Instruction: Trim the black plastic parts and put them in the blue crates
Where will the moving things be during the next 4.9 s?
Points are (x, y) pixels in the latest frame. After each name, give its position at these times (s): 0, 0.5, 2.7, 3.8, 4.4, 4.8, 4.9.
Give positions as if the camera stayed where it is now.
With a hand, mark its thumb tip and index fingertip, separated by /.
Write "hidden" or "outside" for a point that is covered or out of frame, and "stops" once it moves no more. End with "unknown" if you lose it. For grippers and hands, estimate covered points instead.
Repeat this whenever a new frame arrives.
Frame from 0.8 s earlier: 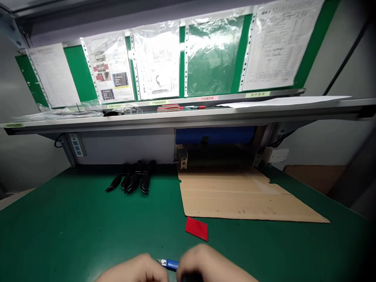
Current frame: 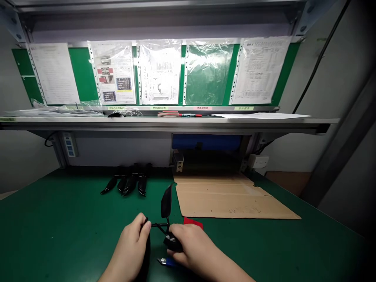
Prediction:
blue utility knife: (169, 262) (169, 262) (169, 262) (186, 229) (190, 229) (192, 233) (192, 234)
pair of curved black plastic parts: (145, 255) (126, 262) (158, 252) (156, 263) (158, 270) (157, 275) (158, 276)
pair of curved black plastic parts: (170, 223) (168, 239) hidden (172, 227) stops
left hand: (152, 218)/(142, 233) (149, 227)/(138, 240) (162, 221)/(171, 230) (165, 245)/(169, 268) (166, 248)/(170, 272) (163, 253)/(167, 277) (163, 255)/(167, 277)
right hand: (174, 250)/(172, 237) (173, 247)/(163, 244) (173, 225)/(173, 223) (171, 242)/(167, 234) (167, 261)/(173, 244) (165, 254)/(179, 255) (164, 255)/(179, 256)

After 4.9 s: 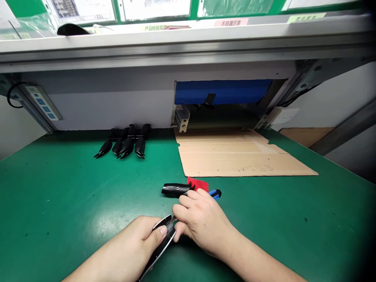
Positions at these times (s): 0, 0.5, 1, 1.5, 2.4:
blue utility knife: (203, 201) (198, 201) (194, 202) (195, 201) (202, 203)
pair of curved black plastic parts: (160, 244) (162, 248) (154, 227) (153, 224) (155, 227)
left hand: (166, 224)/(171, 242) (172, 230)/(170, 246) (161, 205)/(169, 208) (160, 205)/(165, 204) (159, 210)/(161, 210)
right hand: (167, 225)/(184, 219) (183, 234)/(188, 236) (174, 231)/(177, 210) (170, 233)/(173, 207) (163, 224)/(181, 218)

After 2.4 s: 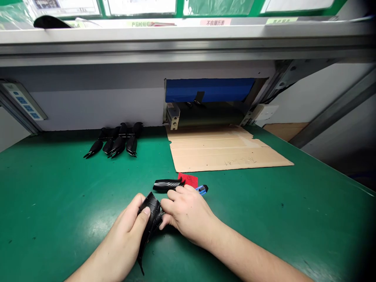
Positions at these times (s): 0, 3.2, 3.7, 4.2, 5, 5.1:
blue utility knife: (191, 195) outside outside outside (185, 193) (185, 193)
pair of curved black plastic parts: (149, 223) outside outside outside hidden hidden
pair of curved black plastic parts: (168, 185) hidden hidden (179, 191) (144, 189) (144, 193)
right hand: (154, 218)/(171, 211) outside outside outside (164, 212)/(163, 192) (167, 212)/(163, 193)

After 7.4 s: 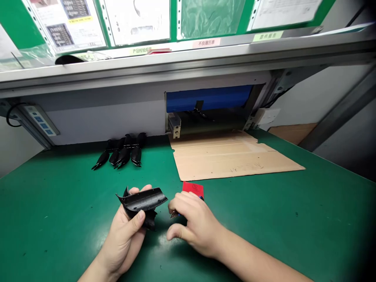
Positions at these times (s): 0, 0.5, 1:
blue utility knife: (179, 210) (192, 207) (191, 213)
right hand: (166, 234)/(174, 218) (154, 230)/(163, 215) (156, 235)/(166, 223)

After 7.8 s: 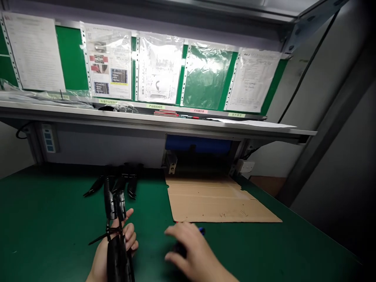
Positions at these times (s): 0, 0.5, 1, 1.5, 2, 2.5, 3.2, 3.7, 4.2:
red and grey sanding pad: (186, 231) (184, 232) (183, 233) (173, 241) (168, 257) (168, 259) (179, 252) (181, 242) (185, 256)
blue utility knife: (191, 239) (215, 229) stops
black plastic parts on a branching runner: (116, 231) (128, 242) (139, 254) (147, 262) (149, 263) (146, 259) (148, 261) (150, 267) (149, 268)
left hand: (123, 216)/(132, 209) (140, 228)/(154, 224) (147, 238)/(163, 236) (155, 246)/outside (157, 250)/outside (158, 251)/outside (156, 249)/outside (161, 254)/(176, 265) (157, 247)/(169, 246)
right hand: (168, 253)/(168, 236) (186, 242)/(182, 229) (192, 220)/(180, 225) (170, 256)/(173, 238) (168, 262)/(165, 250) (170, 263)/(166, 254) (175, 247)/(172, 246) (178, 242)/(172, 247) (177, 258)/(173, 260)

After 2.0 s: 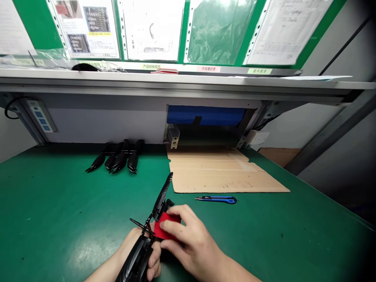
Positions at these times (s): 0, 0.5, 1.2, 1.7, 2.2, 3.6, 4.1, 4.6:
red and grey sanding pad: (166, 226) (166, 228) (177, 224) (180, 215) (183, 228) stops
black plastic parts on a branching runner: (149, 230) (145, 227) (147, 229) (149, 234) (149, 234) (193, 261) (166, 219) (158, 228)
left hand: (156, 219)/(150, 260) (156, 220)/(150, 256) (155, 218)/(159, 248) (159, 224)/(175, 231) (155, 216)/(169, 215) (169, 262)/(155, 277) (162, 223)/(159, 234) (150, 212)/(140, 228)
right hand: (167, 230)/(164, 220) (168, 231)/(164, 223) (173, 218)/(171, 217) (177, 214)/(171, 217) (176, 227)/(171, 228) (197, 271)/(193, 265) (178, 223)/(178, 211) (179, 237)/(176, 216)

